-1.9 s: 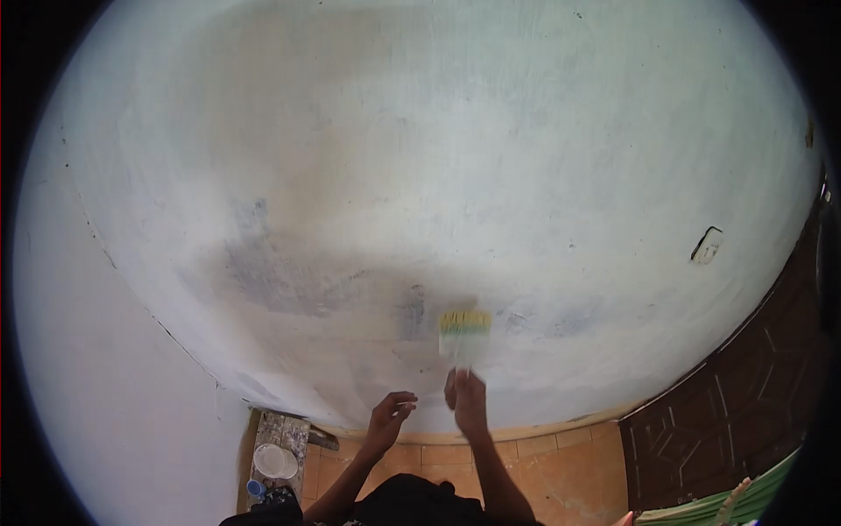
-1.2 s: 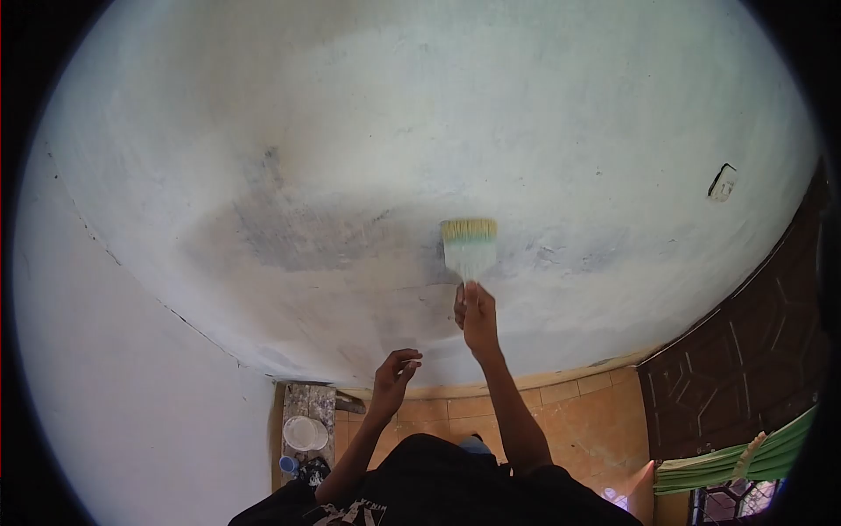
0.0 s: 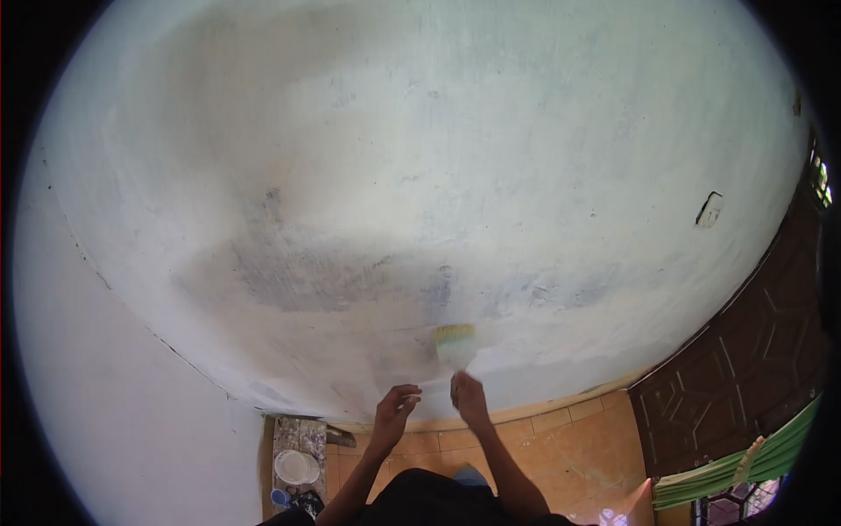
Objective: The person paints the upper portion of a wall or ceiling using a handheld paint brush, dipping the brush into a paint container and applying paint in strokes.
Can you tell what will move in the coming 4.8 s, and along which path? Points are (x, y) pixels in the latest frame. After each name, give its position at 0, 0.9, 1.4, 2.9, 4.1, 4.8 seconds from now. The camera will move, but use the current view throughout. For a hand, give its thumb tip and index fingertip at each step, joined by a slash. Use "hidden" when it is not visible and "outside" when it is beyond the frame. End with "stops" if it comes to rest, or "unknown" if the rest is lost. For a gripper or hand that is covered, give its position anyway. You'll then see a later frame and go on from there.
wide paint brush with yellow-green bristles: (456, 348) (526, 299) (556, 284) (598, 312) (617, 278) (587, 319)
left hand: (414, 399)/(415, 391) (446, 419)/(448, 411) (455, 403)/(456, 395) (547, 371)/(541, 359) (554, 374)/(538, 355) (534, 390)/(531, 382)
right hand: (461, 373)/(458, 393) (524, 326)/(514, 351) (554, 313)/(539, 339) (606, 334)/(598, 352) (622, 305)/(608, 325) (587, 343)/(581, 363)

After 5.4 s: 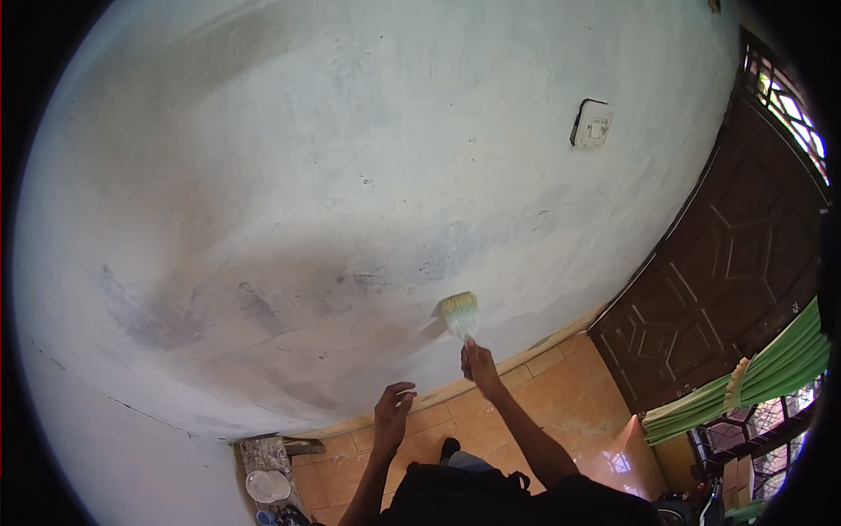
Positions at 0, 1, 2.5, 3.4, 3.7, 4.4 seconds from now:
wide paint brush with yellow-green bristles: (460, 316) (511, 254) (538, 236) (527, 256) (509, 278) (489, 296)
left hand: (410, 396)/(410, 387) (468, 357)/(466, 348) (507, 321)/(479, 302) (497, 325)/(470, 305) (497, 328)/(470, 305) (466, 350)/(449, 332)
right hand: (472, 332)/(471, 356) (520, 278)/(514, 304) (547, 255)/(545, 277) (540, 277)/(537, 299) (518, 298)/(519, 318) (500, 317)/(499, 340)

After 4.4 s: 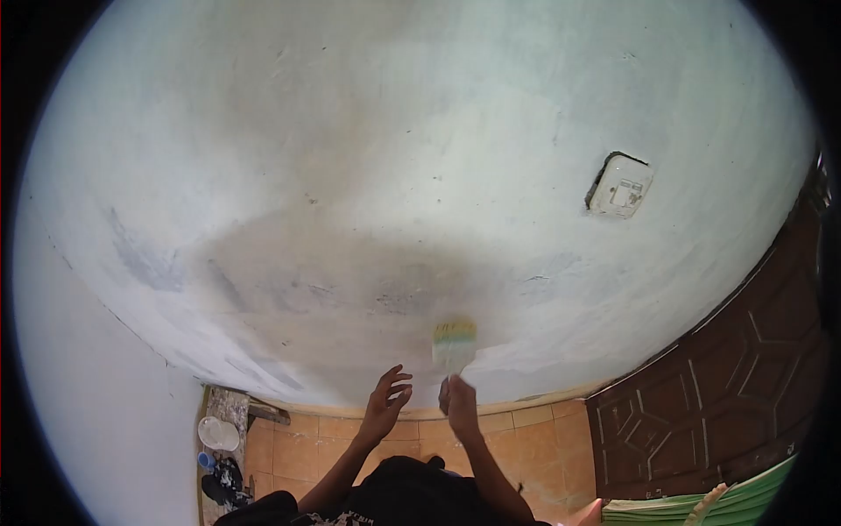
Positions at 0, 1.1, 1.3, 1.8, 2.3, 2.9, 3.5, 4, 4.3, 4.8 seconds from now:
wide paint brush with yellow-green bristles: (455, 347) (436, 341) (443, 291) (440, 301) (433, 313) (434, 302) (429, 316) (439, 307) (420, 343) (432, 353)
left hand: (411, 392)/(403, 368) (387, 399)/(383, 377) (386, 397)/(382, 375) (380, 397)/(379, 379) (375, 392)/(365, 365) (386, 388)/(381, 367) (382, 386)/(383, 374) (374, 386)/(368, 362) (373, 386)/(365, 362) (380, 385)/(373, 362)
right hand: (457, 373)/(449, 395) (436, 369)/(430, 391) (445, 322)/(433, 349) (440, 331)/(431, 360) (432, 343)/(422, 366) (435, 328)/(426, 356) (429, 336)/(424, 361) (440, 331)/(432, 355) (422, 370)/(416, 392) (435, 374)/(430, 398)

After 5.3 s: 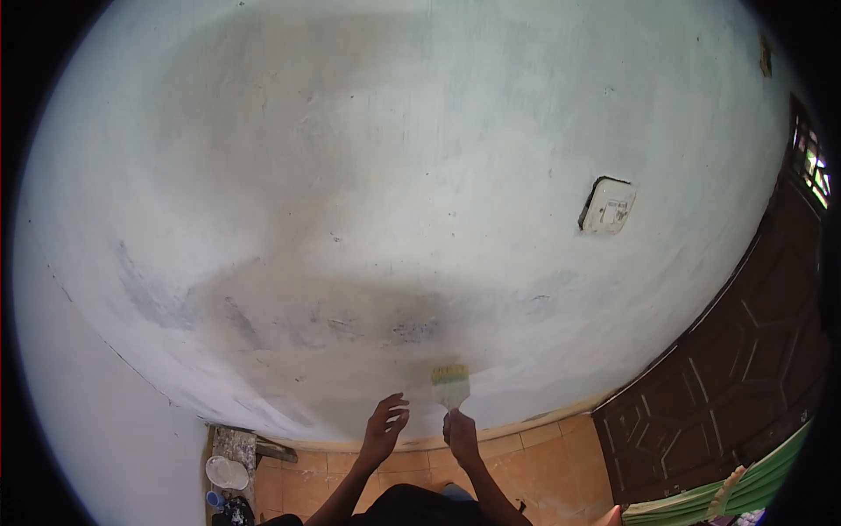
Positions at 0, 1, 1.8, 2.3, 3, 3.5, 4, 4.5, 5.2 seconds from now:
wide paint brush with yellow-green bristles: (451, 387) (458, 385) (542, 309) (561, 305) (547, 328) (548, 326) (549, 325) (545, 326) (511, 370)
left hand: (405, 414)/(401, 396) (414, 414)/(411, 400) (463, 401)/(461, 389) (483, 394)/(466, 367) (506, 394)/(500, 379) (505, 392)/(497, 376) (512, 390)/(504, 375) (506, 392)/(503, 380) (495, 392)/(470, 369)
right hand: (456, 408)/(450, 430) (464, 406)/(460, 428) (547, 337)/(537, 362) (564, 333)/(552, 356) (556, 351)/(543, 370) (555, 350)/(546, 367) (556, 347)/(545, 365) (551, 347)/(543, 366) (518, 388)/(516, 407)

